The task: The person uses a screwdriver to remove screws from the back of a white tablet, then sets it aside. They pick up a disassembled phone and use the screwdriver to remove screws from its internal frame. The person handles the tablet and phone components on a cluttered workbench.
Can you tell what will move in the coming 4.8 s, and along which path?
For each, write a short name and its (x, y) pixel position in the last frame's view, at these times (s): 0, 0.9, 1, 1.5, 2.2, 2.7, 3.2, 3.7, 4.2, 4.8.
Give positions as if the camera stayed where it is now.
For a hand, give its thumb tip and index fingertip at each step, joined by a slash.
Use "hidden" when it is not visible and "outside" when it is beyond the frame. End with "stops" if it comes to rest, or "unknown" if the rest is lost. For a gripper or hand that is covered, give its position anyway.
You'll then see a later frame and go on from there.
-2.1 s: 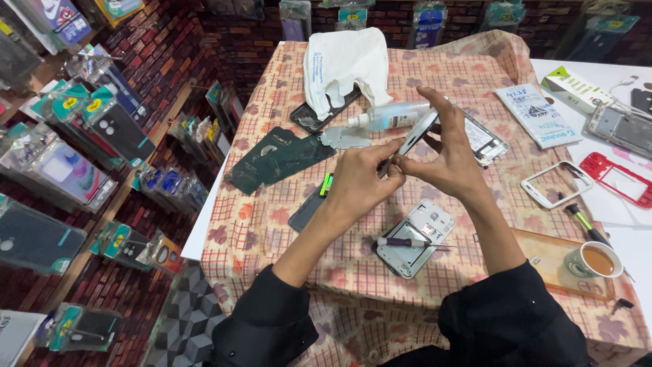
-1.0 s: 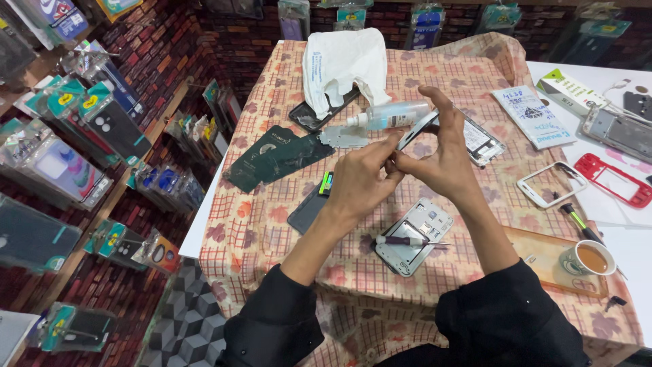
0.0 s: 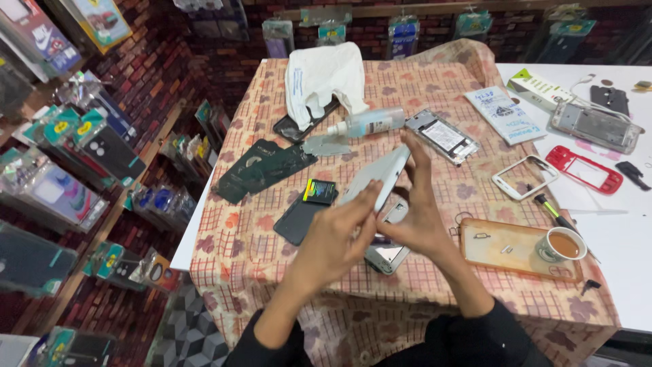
white tablet with cracked screen: (375, 183) (410, 249) (414, 263) (413, 285) (419, 262) (428, 248) (437, 239) (440, 241) (430, 241) (421, 239)
left hand: (375, 216)/(379, 182) outside outside outside (420, 334)/(423, 311) (437, 306)/(429, 262) (436, 295)/(437, 252) (430, 288)/(436, 254) (427, 286)/(432, 256) (419, 289)/(423, 257)
right hand: (364, 218)/(409, 135) (385, 288)/(430, 241) (390, 302)/(438, 258) (399, 320)/(462, 280) (418, 309)/(473, 253) (433, 301)/(505, 245) (433, 296)/(507, 255) (441, 294)/(514, 248) (442, 278)/(479, 227) (434, 279)/(469, 242)

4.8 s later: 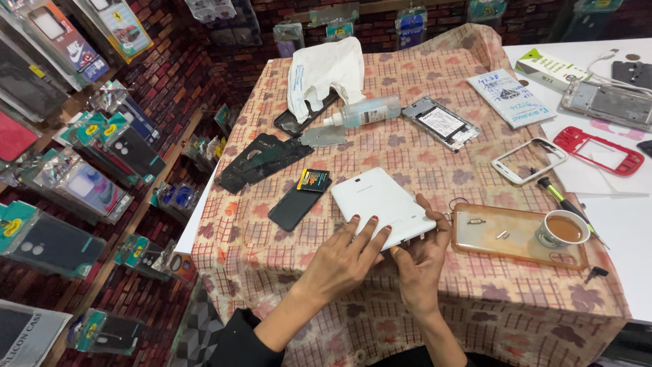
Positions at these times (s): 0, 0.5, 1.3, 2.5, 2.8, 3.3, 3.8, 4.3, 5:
white tablet with cracked screen: (382, 208) (378, 204) (378, 204) (327, 138) (288, 161) (298, 173) (311, 187) (305, 189) (305, 189)
purple-handled screwdriver: hidden hidden hidden (367, 235) (367, 235) (359, 233) (340, 236) (387, 209) (359, 217)
left hand: (382, 258)/(383, 225) (365, 257)/(378, 223) (371, 251)/(375, 223) (296, 103)/(297, 98) (239, 117)/(239, 118) (256, 183)/(263, 176) (280, 210)/(253, 192) (324, 232)/(321, 213) (328, 247)/(328, 232)
right hand: (394, 247)/(427, 209) (386, 246)/(418, 210) (386, 246)/(419, 210) (388, 248)/(413, 210) (375, 251)/(382, 224) (373, 247)/(371, 230) (346, 249)/(341, 224) (388, 213)/(402, 188) (360, 224)/(372, 205)

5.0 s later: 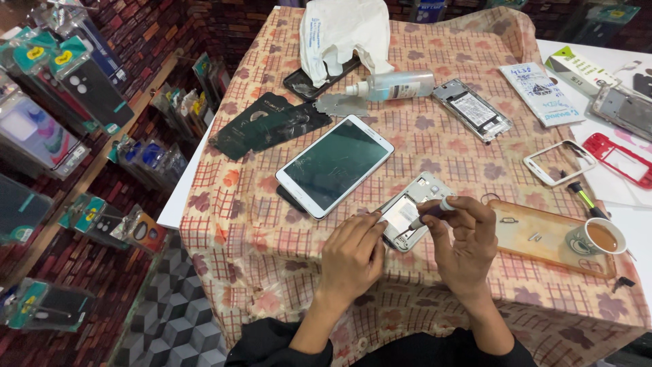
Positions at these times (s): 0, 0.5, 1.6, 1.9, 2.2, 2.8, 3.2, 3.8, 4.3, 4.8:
purple-handled screwdriver: (432, 211) (423, 212) (416, 211) (419, 212) (420, 211) (419, 215) (424, 214) (419, 218) (430, 215) (428, 214)
left hand: (378, 239)/(381, 222) (377, 239)/(381, 224) (378, 248)/(384, 231) (378, 248)/(384, 231) (379, 248)/(384, 231) (379, 248)/(385, 230) (379, 247)/(385, 231) (377, 248)/(384, 232) (382, 247)/(390, 231) (383, 248)/(391, 232)
right hand: (430, 219)/(453, 199) (417, 222)/(444, 204) (407, 227)/(432, 197) (410, 231)/(439, 199) (416, 227)/(439, 198) (415, 227)/(437, 199) (422, 223)/(444, 199) (415, 229)/(434, 204) (419, 228)/(448, 199) (419, 236)/(448, 201)

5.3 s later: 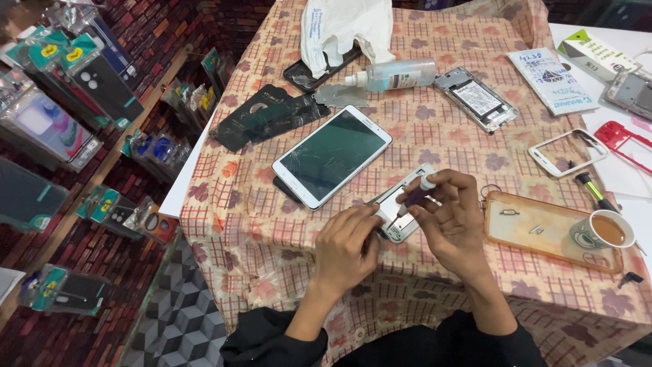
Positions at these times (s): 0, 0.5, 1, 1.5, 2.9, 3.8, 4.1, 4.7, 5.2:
purple-handled screwdriver: (415, 197) (447, 186) (467, 183) (449, 189) (637, 270) (595, 263) (508, 235) (437, 215) (386, 176)
disassembled white phone: (406, 203) (415, 205) (421, 207) (421, 207) (421, 207) (421, 203) (417, 203) (411, 202) (405, 203)
left hand: (372, 233)/(377, 220) (379, 237)/(385, 219) (393, 236)/(394, 216) (528, 245)/(529, 232) (519, 231)/(537, 211) (410, 224)/(412, 194) (383, 223)/(400, 207) (378, 221)/(387, 205) (362, 216)/(382, 188)
right hand: (412, 211)/(432, 180) (440, 194)/(474, 168) (460, 192)/(498, 162) (473, 182)/(473, 162) (625, 258)/outside (574, 254)/(642, 277) (495, 238)/(553, 236) (423, 222)/(466, 205) (383, 185)/(402, 157)

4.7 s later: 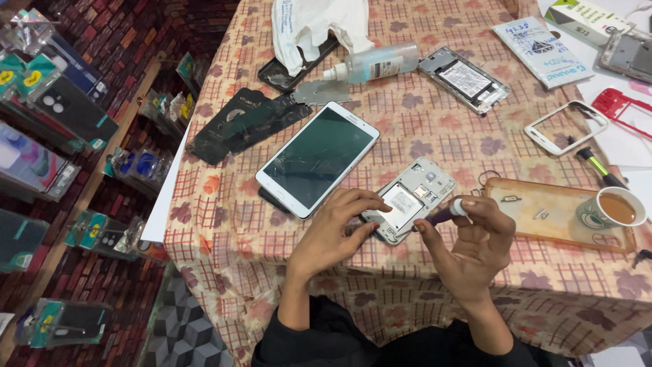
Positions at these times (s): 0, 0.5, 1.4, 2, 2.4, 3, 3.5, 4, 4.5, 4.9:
purple-handled screwdriver: (437, 217) (378, 180) (384, 182) (383, 183) (380, 183) (355, 181) (358, 182) (374, 173) (370, 177) (369, 173)
disassembled white phone: (409, 201) (403, 202) (403, 203) (402, 203) (399, 203) (394, 203) (397, 199) (397, 203) stops
left hand: (375, 227)/(382, 209) (356, 224)/(375, 191) (366, 227)/(372, 188) (401, 255)/(370, 169) (396, 251)/(363, 164) (389, 245)/(323, 155) (391, 244)/(321, 153) (370, 230)/(325, 153) (342, 208)/(339, 155) (343, 207)/(354, 177)
right hand: (423, 225)/(469, 204) (375, 190)/(392, 158) (377, 192)/(404, 161) (375, 193)/(402, 163) (371, 194)/(396, 163) (358, 198)/(356, 159) (362, 198)/(363, 163) (365, 186)/(383, 154) (368, 191)/(374, 159) (365, 190)/(377, 154)

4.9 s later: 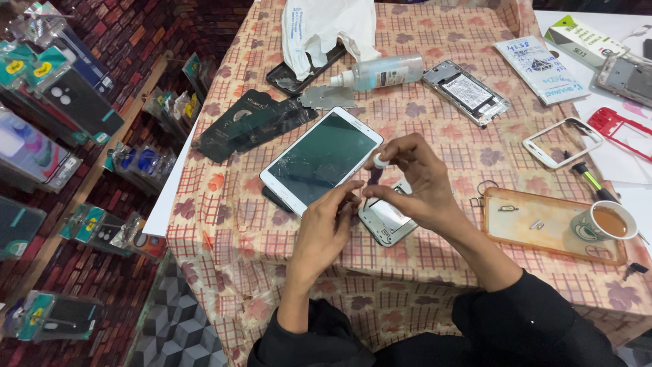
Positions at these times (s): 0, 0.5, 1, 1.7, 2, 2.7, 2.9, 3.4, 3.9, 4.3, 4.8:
purple-handled screwdriver: (374, 176) (378, 170) (393, 161) (391, 161) (392, 162) (393, 164) (395, 163) (397, 167) stops
left hand: (346, 210)/(358, 180) (358, 213)/(358, 202) (357, 220)/(362, 205) (360, 218)/(362, 209) (358, 225)/(365, 207) (365, 225)/(364, 203) (364, 226)/(365, 204) (365, 227)/(368, 203) (358, 219)/(366, 208) (364, 227)/(368, 210) (372, 214)/(369, 210)
right hand: (370, 193)/(383, 159) (382, 176)/(388, 146) (396, 166)/(407, 137) (393, 167)/(404, 137) (394, 167)/(405, 136) (396, 171)/(405, 137) (399, 172)/(407, 139) (401, 172)/(407, 140) (404, 172)/(410, 139) stops

